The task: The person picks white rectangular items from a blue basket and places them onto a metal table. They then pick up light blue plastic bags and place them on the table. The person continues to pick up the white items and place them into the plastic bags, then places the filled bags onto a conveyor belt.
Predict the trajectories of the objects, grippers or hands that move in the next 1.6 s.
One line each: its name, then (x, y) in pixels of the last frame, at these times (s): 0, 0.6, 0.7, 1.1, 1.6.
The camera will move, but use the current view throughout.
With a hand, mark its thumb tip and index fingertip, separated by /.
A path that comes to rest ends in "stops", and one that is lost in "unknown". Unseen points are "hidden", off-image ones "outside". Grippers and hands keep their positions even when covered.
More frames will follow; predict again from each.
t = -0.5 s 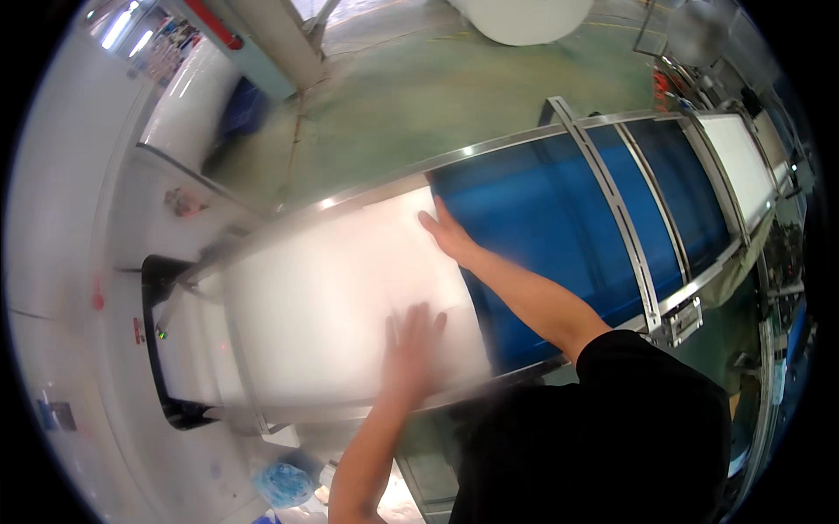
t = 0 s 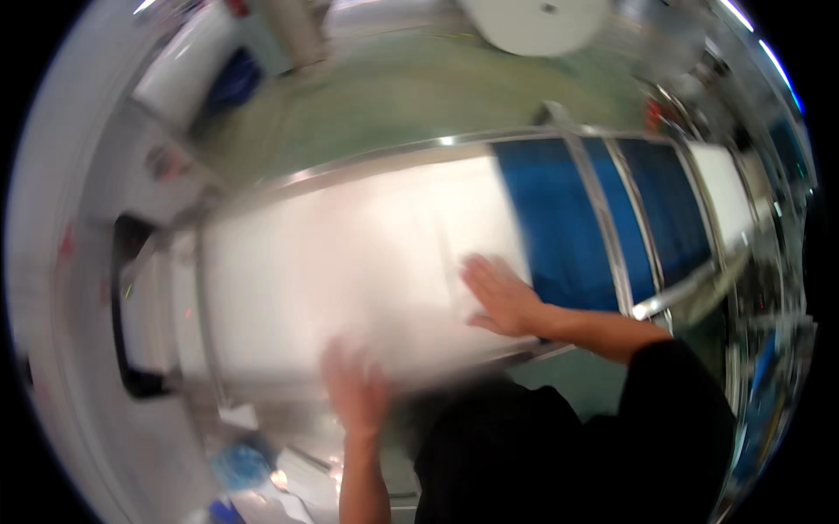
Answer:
white cloth sheet: (304, 477) (304, 477) (304, 477) (312, 471) (340, 491)
left hand: (376, 362)/(369, 344) (354, 481)/(333, 482) (337, 491)/(311, 496) (303, 480)/(271, 473) (327, 494)/(325, 484)
right hand: (476, 320)/(469, 274) (367, 432)/(354, 431) (343, 461)/(326, 457) (338, 472)/(302, 461) (335, 489)/(320, 481)

